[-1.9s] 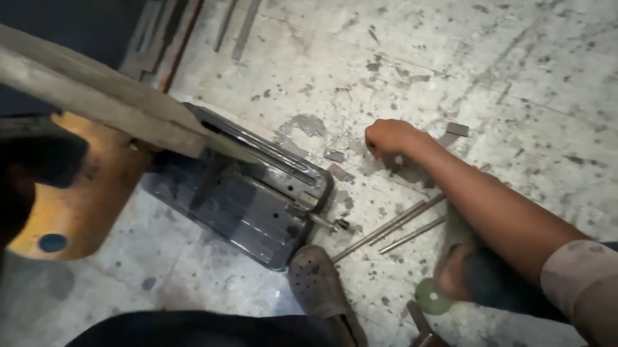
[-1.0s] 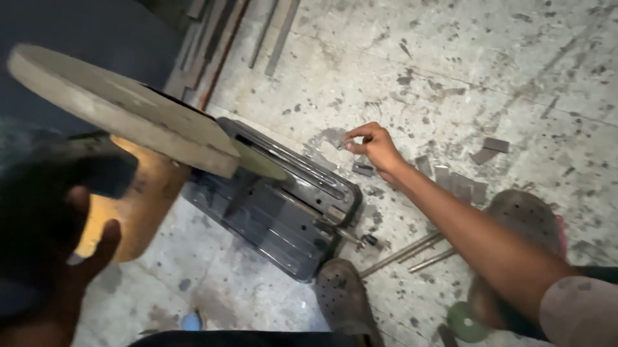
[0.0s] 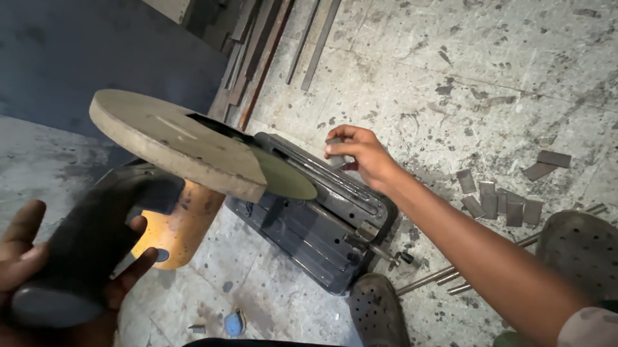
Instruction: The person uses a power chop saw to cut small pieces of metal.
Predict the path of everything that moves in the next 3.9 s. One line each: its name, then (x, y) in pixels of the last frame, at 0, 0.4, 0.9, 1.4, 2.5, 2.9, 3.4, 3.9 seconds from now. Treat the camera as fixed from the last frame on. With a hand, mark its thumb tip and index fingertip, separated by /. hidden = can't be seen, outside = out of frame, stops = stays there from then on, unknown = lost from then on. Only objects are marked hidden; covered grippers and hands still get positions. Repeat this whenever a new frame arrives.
small flat metal piece: (335, 154) (324, 165) (307, 171) (313, 176) (312, 171) (324, 183) stops
left hand: (42, 242)/(46, 196) (52, 240)/(27, 202) (34, 233)/(30, 192) (25, 224)/(104, 213) (62, 240)/(45, 199) (37, 243)/(18, 202) (33, 244)/(18, 201) (49, 238)/(27, 196)
right hand: (326, 152)/(326, 142) (326, 167)/(318, 158) (312, 172)/(308, 164) (320, 178)/(311, 173) (319, 169)/(318, 165) (329, 185)/(324, 178) (332, 181)/(325, 174) (328, 186)/(327, 189)

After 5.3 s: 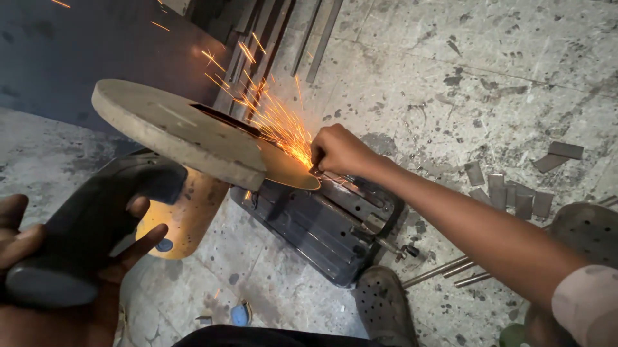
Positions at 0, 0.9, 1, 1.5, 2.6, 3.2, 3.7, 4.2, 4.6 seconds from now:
small flat metal piece: (315, 169) (321, 167) (322, 166) (367, 149) (332, 150) (317, 160) (324, 163) stops
left hand: (42, 224)/(33, 185) (45, 232)/(21, 196) (46, 231)/(20, 196) (47, 236)/(18, 197) (67, 230)/(37, 202) (50, 233)/(13, 198) (61, 228)/(21, 199) (60, 231)/(25, 193) (53, 218)/(50, 181)
right hand: (322, 166)/(315, 160) (322, 161)/(318, 159) (323, 162)/(319, 153) (361, 150)/(359, 129) (327, 159)/(320, 141) (323, 162)/(321, 144) (324, 170)/(327, 143) (327, 161)/(333, 137) (324, 168)/(327, 140)

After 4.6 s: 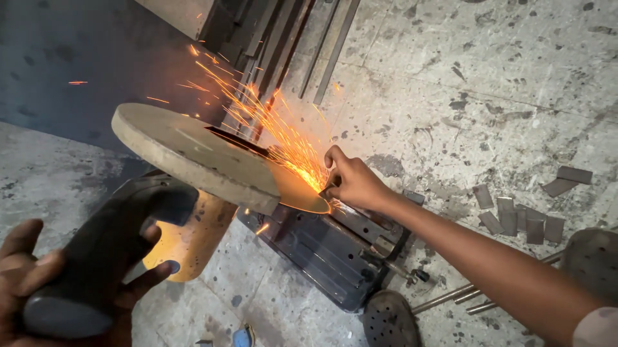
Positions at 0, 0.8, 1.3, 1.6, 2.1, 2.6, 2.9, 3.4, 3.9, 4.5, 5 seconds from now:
small flat metal piece: (328, 190) (353, 164) (336, 181) (318, 185) (319, 186) (320, 187) (318, 188) (319, 188) (323, 163) (335, 172) (329, 181)
left hand: (56, 248)/(55, 208) (137, 223)/(143, 201) (56, 235)/(116, 212) (61, 248)/(69, 220) (141, 275)/(153, 192) (152, 269)/(157, 195) (167, 270)/(155, 190) (158, 259)/(154, 200) (102, 244)/(121, 207) (75, 264)/(37, 233) (76, 261)/(44, 223)
right hand: (328, 193)/(331, 166) (351, 173)/(355, 156) (341, 179)/(335, 167) (322, 180)/(320, 175) (322, 182)/(319, 177) (324, 183)/(320, 184) (322, 183)/(318, 185) (323, 183)/(320, 185) (333, 159)/(328, 157) (340, 162)/(331, 166) (337, 175)/(333, 182)

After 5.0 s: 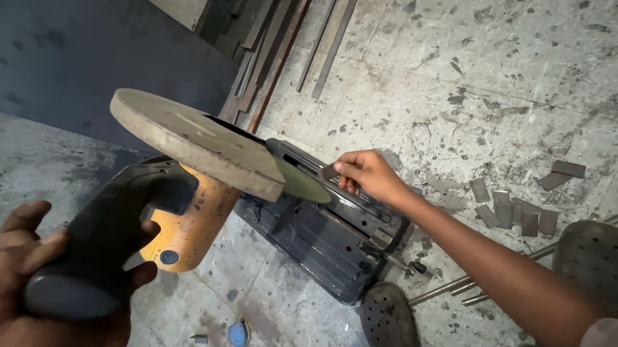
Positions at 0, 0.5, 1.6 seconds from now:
left hand: (76, 241)/(42, 203) (55, 226)/(69, 187) (50, 211)/(98, 177)
right hand: (337, 165)/(333, 172) (323, 176)/(321, 179) (334, 165)/(325, 162)

